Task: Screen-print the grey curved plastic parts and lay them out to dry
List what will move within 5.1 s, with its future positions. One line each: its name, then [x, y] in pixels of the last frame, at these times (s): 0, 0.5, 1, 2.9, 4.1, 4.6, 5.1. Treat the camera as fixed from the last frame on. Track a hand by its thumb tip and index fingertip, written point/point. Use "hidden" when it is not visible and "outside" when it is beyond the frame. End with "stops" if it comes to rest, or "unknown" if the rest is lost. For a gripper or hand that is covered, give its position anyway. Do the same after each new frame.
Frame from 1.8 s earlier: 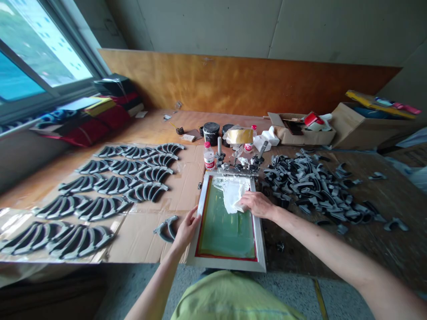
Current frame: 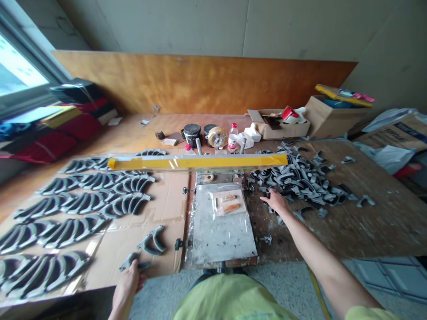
screen-printing frame with green mesh: [204, 165] [204, 165] [210, 210] [211, 177] [221, 163] [221, 163] [214, 218]
grey curved plastic part: [134, 262] [144, 250] [144, 250] [144, 250] hidden hidden hidden
grey curved plastic part: [268, 196] [229, 199] hidden [225, 202] [131, 262] [123, 259] [123, 259]
grey curved plastic part: hidden hidden hidden hidden [269, 186] [223, 203] hidden
left hand: [140, 255]/[142, 268] [152, 198]/[153, 205] [162, 197]/[174, 201] [159, 174]/[171, 178] [138, 259]/[140, 276] [156, 188]/[159, 195] [165, 201]/[178, 201]
right hand: [263, 196]/[270, 193] [233, 201]/[227, 198] [244, 188]/[237, 186] unknown

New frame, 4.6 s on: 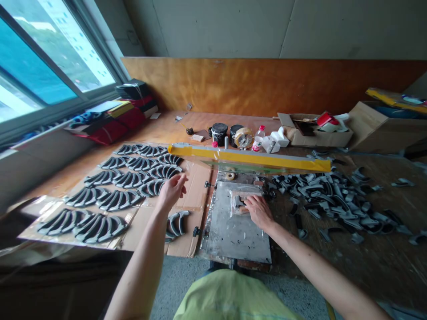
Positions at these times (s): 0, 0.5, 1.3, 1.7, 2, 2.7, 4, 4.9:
screen-printing frame with green mesh: [247, 162] [235, 214] [232, 219] [232, 219] [232, 219] [242, 162] [253, 164] [253, 164]
small squeegee: [246, 164] [246, 164] [239, 185] [241, 198] [240, 202] hidden hidden hidden
nested pair of grey curved parts: [179, 223] [179, 223] [179, 223] [179, 223] [179, 223] [179, 223] [179, 223] [160, 212]
grey curved plastic part: [167, 230] [167, 230] [167, 230] [167, 230] [167, 230] [167, 230] [167, 230] [141, 214]
grey curved plastic part: [241, 203] hidden hidden hidden hidden [246, 202] [150, 238] [135, 217]
grey curved plastic part: hidden hidden hidden hidden hidden hidden [272, 197] [243, 202]
left hand: [186, 177]/[187, 184] [193, 190]/[202, 192] [205, 213]/[203, 207] [205, 213]/[204, 209] [205, 213]/[204, 209] [191, 160]/[200, 165] [157, 235]/[158, 246] [164, 220]/[156, 217]

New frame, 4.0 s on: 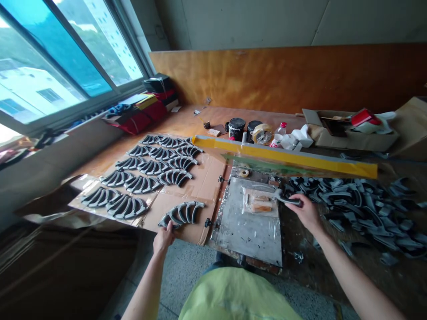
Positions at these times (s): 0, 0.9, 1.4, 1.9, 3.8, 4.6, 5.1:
screen-printing frame with green mesh: [274, 160] [274, 160] [274, 160] [252, 203] [258, 176] [257, 158] [257, 158]
nested pair of grey curved parts: [193, 212] [178, 200] [173, 198] stops
grey curved plastic part: [175, 217] [161, 199] [157, 198] stops
grey curved plastic part: [167, 222] [155, 201] [150, 200] stops
grey curved plastic part: [289, 200] [256, 201] [253, 204] hidden [260, 202] [221, 211] [195, 216]
grey curved plastic part: hidden hidden hidden hidden hidden [320, 228] [258, 202]
left hand: [172, 220]/[173, 230] [179, 208]/[173, 204] [188, 186]/[181, 181] [208, 177]/[217, 184] [208, 160]/[218, 165] unknown
right hand: [288, 202]/[289, 200] [261, 204]/[257, 202] [251, 207]/[247, 197] [282, 192]/[279, 183] [278, 188]/[282, 183] [311, 225]/[320, 222] [263, 206]/[259, 202]

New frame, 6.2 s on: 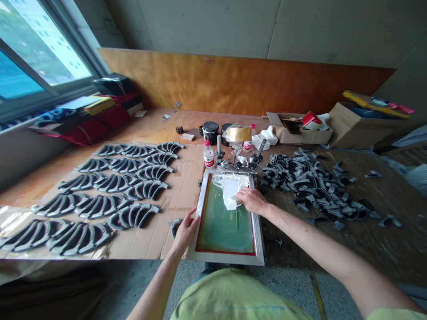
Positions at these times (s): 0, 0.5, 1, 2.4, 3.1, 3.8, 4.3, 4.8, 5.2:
screen-printing frame with green mesh: [227, 216] [227, 217] hidden [220, 160] [228, 210] [227, 217] [226, 218] [232, 191] [242, 160]
small squeegee: [236, 197] [237, 203] [239, 164] [239, 164] [239, 164] [237, 199] [238, 196] [241, 160] [241, 160]
grey curved plastic part: hidden hidden hidden [269, 194] hidden hidden hidden hidden [231, 200]
right hand: [244, 197]/[240, 200] [242, 202]/[236, 202] [255, 168]/[255, 163] [271, 199]/[271, 192] [260, 190]/[255, 184] [246, 199]/[241, 203] [241, 200]/[235, 199] [261, 169]/[260, 165] [231, 211]/[230, 210]

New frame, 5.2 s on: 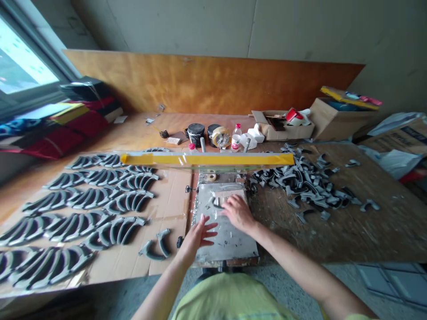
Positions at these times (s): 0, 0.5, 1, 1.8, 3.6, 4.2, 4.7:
screen-printing frame with green mesh: [210, 163] [210, 163] [210, 163] [219, 216] [216, 173] [219, 161] [219, 161]
grey curved plastic part: [221, 203] [185, 226] [147, 251] hidden hidden [148, 249] [148, 249]
grey curved plastic part: hidden [295, 207] [244, 192] hidden [231, 201] [203, 230] [139, 261]
grey curved plastic part: hidden hidden hidden hidden hidden [303, 216] [268, 210]
right hand: [221, 214]/[220, 213] [290, 202]/[290, 202] [241, 193]/[241, 196] [249, 181]/[247, 181] [246, 184]/[245, 184] [226, 225]/[219, 222] unknown

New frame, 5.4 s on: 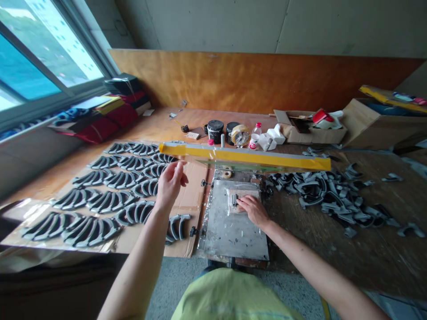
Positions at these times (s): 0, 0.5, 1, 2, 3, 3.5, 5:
screen-printing frame with green mesh: [243, 160] [230, 219] [229, 217] [235, 190] [251, 158] stops
small squeegee: [241, 162] [241, 162] [235, 198] [242, 160] stops
grey curved plastic part: [183, 226] [183, 226] [183, 226] [183, 226] [183, 226] [183, 226] [200, 144]
grey curved plastic part: [175, 228] [175, 228] [175, 228] [175, 228] [175, 228] [175, 228] [191, 142]
grey curved plastic part: [168, 232] [168, 232] [168, 232] [168, 232] [168, 232] [168, 232] [188, 143]
grey curved plastic part: [156, 238] [157, 235] [157, 235] [157, 235] [157, 235] [157, 235] [185, 144]
grey curved plastic part: [238, 201] hidden hidden hidden [141, 248] [149, 243] [173, 142]
left hand: [182, 165]/[186, 171] [198, 207]/[199, 201] [201, 212]/[201, 207] [183, 176]/[196, 179] [147, 240]/[158, 246] [153, 239]/[152, 250] [202, 150]/[195, 149]
right hand: [243, 205]/[235, 202] [257, 178]/[256, 167] [247, 198]/[242, 201] [263, 169]/[265, 164] [303, 201]/[296, 200] [308, 200]/[303, 204] unknown

